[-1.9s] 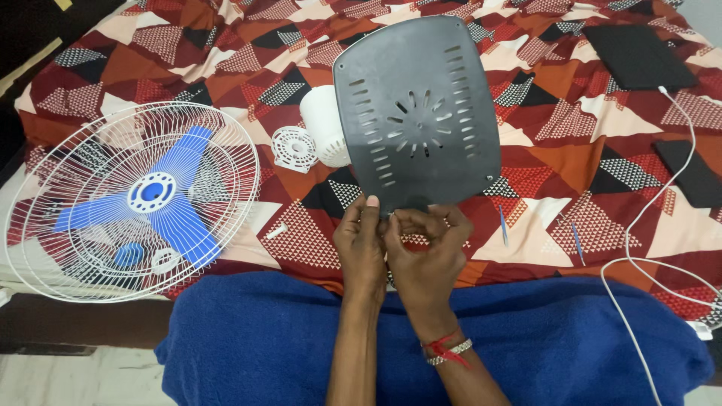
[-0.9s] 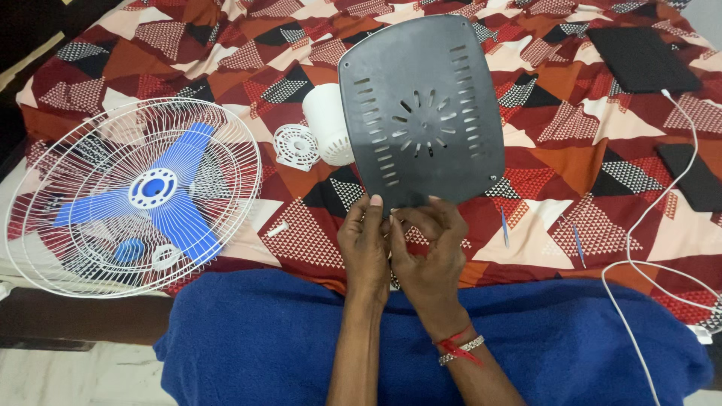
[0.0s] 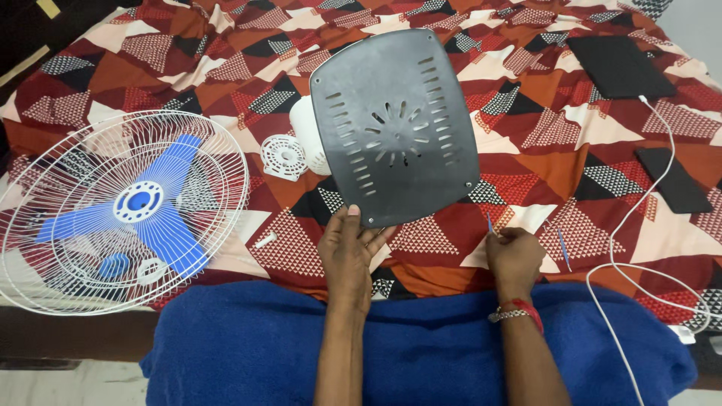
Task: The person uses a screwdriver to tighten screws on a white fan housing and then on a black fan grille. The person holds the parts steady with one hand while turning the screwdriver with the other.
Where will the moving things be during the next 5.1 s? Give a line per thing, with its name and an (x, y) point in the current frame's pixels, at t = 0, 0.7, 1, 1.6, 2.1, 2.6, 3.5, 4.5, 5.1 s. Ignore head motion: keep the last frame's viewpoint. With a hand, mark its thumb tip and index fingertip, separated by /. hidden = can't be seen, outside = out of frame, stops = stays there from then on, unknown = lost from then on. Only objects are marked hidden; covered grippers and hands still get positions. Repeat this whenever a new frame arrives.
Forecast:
table fan body with black vented base: (394, 129) (396, 131) (401, 131) (405, 130) (409, 131) (411, 131) stops
small blue screwdriver: (492, 229) (497, 221) (468, 210) (400, 228) (405, 235) (413, 237) (411, 236) (398, 232) (405, 229)
left hand: (353, 207)/(369, 204) (354, 207)/(368, 206) (357, 205)/(372, 206) (362, 207)/(373, 208) (366, 208)/(377, 207) (367, 208)/(378, 209) (370, 209)/(376, 209) (370, 208)/(380, 205) (374, 209)/(384, 205)
right hand: (490, 237)/(505, 235) (498, 226)/(502, 211) (468, 217)/(472, 190) (399, 236)/(401, 225) (406, 236)/(416, 219) (407, 236)/(406, 226) (403, 236)/(402, 223) (399, 232)/(402, 214) (399, 227)/(407, 220)

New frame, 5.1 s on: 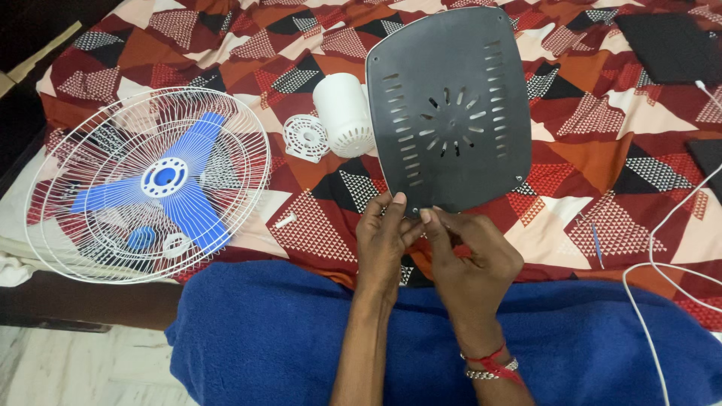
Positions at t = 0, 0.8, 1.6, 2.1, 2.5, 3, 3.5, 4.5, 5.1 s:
left hand: (400, 196)/(410, 192) (401, 201)/(408, 194) (407, 196)/(414, 189) (407, 195)/(414, 191) (406, 200)/(414, 193) (412, 201)/(420, 197) stops
right hand: (427, 216)/(435, 209) (427, 222)/(430, 209) (433, 229)/(427, 209) (438, 227)/(440, 215) (441, 234)/(449, 226) (440, 249)/(438, 234) (464, 256)/(440, 226) (434, 227)/(452, 227) (433, 240)/(448, 242)

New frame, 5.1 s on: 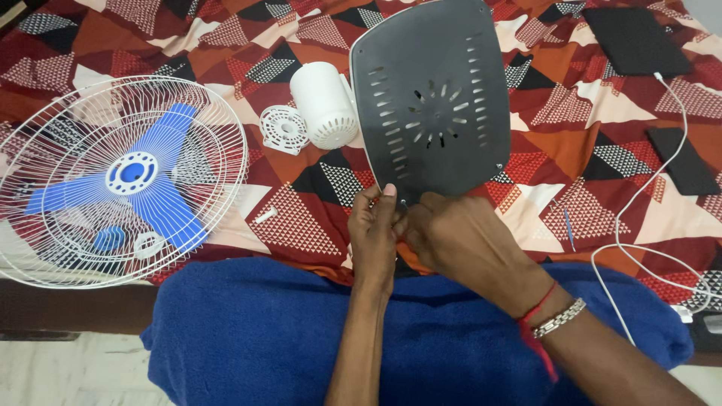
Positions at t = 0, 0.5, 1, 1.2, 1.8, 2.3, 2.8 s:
small blue screwdriver: hidden hidden (415, 208) (418, 209) (425, 212) (431, 215) (432, 216)
right hand: (413, 229)/(427, 230) (420, 208)/(430, 223) (422, 210)/(426, 226) (430, 207)/(426, 219) (416, 228)/(428, 221) (423, 218)/(421, 204) (425, 216)/(427, 210)

